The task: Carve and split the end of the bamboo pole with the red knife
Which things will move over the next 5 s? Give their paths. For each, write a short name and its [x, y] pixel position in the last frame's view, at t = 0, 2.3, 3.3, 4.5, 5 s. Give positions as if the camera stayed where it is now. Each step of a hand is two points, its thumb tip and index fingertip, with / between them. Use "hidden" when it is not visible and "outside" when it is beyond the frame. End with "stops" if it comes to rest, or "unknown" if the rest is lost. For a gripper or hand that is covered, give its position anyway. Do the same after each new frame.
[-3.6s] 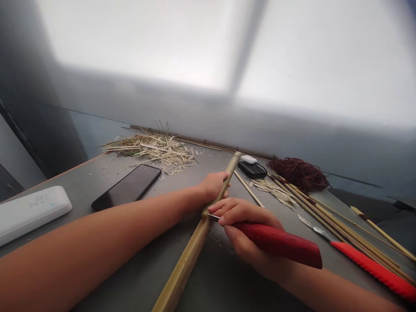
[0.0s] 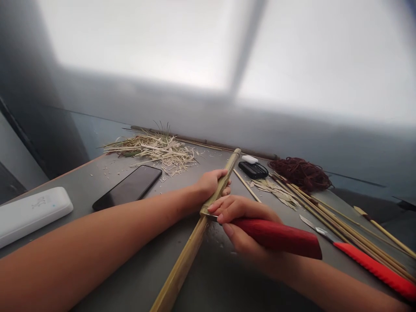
thick bamboo pole: [202, 224] hidden [200, 208] [230, 197] [221, 187]
knife with dark red handle: [266, 234] [267, 230] [253, 206] hidden hidden
right hand: [221, 226]/[221, 231] [225, 232]/[224, 236] [225, 206]/[227, 201] unknown

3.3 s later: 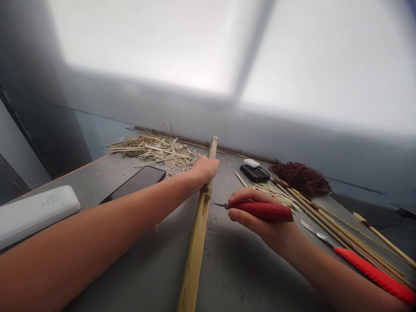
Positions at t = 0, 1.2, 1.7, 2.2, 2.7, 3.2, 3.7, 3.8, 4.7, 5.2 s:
thick bamboo pole: [203, 210] [240, 201] [232, 191] [219, 193] [206, 215] [209, 220] [210, 222] [211, 223] [211, 220] [207, 210]
knife with dark red handle: [257, 210] hidden hidden hidden [263, 229] [267, 235] [266, 223] [269, 238] [267, 221] [244, 223]
left hand: [218, 162]/[214, 165] [280, 64]/[300, 89] [268, 66]/[312, 67] [236, 132]/[259, 140] [226, 169]/[226, 177] [228, 178]/[223, 180] [229, 181]/[225, 183] [229, 181]/[225, 182] [226, 175]/[226, 179] [218, 164]/[218, 170]

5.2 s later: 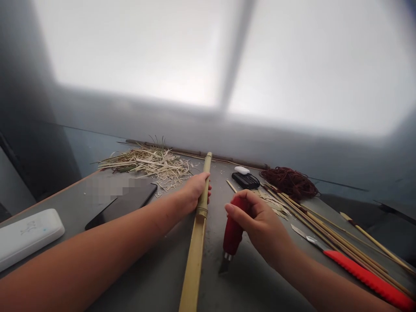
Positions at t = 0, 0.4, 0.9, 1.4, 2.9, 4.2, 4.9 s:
thick bamboo pole: [200, 223] [198, 223] [206, 229] [203, 228] [195, 230] [196, 231] [199, 222]
knife with dark red handle: [233, 234] [239, 250] [242, 229] [237, 232] [220, 241] [215, 251] [228, 239]
left hand: [209, 174]/[209, 181] [207, 173]/[203, 176] [210, 179]/[208, 180] [212, 174]/[209, 178] [223, 173]/[216, 173] [237, 183]/[227, 177] [234, 157]/[217, 156]
right hand: [226, 200]/[235, 207] [249, 256]/[228, 240] [235, 233]/[237, 238] [234, 236]/[235, 241] [223, 246]/[219, 243] [222, 261]/[214, 243] [228, 243]/[222, 236]

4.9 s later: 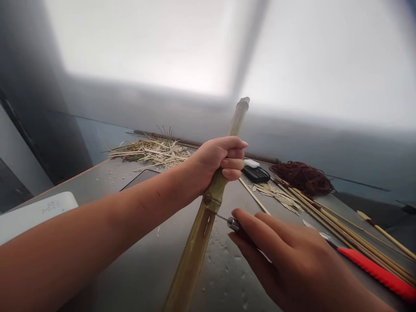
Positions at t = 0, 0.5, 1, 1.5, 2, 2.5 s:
thick bamboo pole: [208, 211] [211, 215] [213, 219] [215, 224] [215, 224] [210, 221]
knife with dark red handle: [239, 230] [236, 215] [238, 219] [242, 224] [242, 224] [237, 218]
left hand: [248, 146]/[230, 144] [220, 157]/[217, 159] unknown
right hand: [239, 233]/[232, 226] [234, 216]/[239, 222] [229, 218]/[241, 226] [229, 220]/[245, 230] [229, 221]/[245, 231] [227, 222]/[238, 226]

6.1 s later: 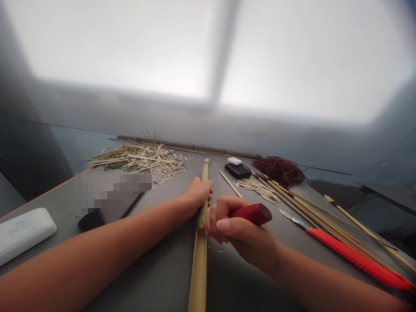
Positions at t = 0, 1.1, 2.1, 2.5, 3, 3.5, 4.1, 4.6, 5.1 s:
knife with dark red handle: [244, 216] [253, 204] [251, 215] [246, 215] [255, 209] [275, 200] [248, 211] [245, 215] [246, 206]
right hand: [218, 222]/[227, 229] [260, 181]/[254, 212] [252, 197]/[255, 225] [249, 197]/[251, 221] [256, 192]/[257, 216] [263, 188]/[265, 216] [258, 190]/[261, 220] [240, 203]/[244, 231] [240, 194]/[243, 219]

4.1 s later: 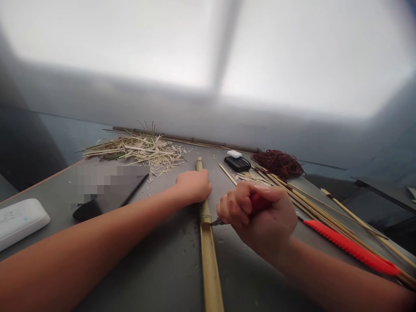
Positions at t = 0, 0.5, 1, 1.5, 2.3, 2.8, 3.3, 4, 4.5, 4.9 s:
knife with dark red handle: [254, 204] [251, 208] [251, 198] [289, 285] [256, 204] [253, 207] [240, 284] [256, 206] [263, 211] [299, 200]
left hand: [207, 183]/[205, 181] [209, 184]/[206, 181] [208, 186]/[201, 171] [209, 186]/[200, 167] stops
right hand: [265, 182]/[267, 213] [245, 195]/[250, 224] [245, 186]/[248, 211] unknown

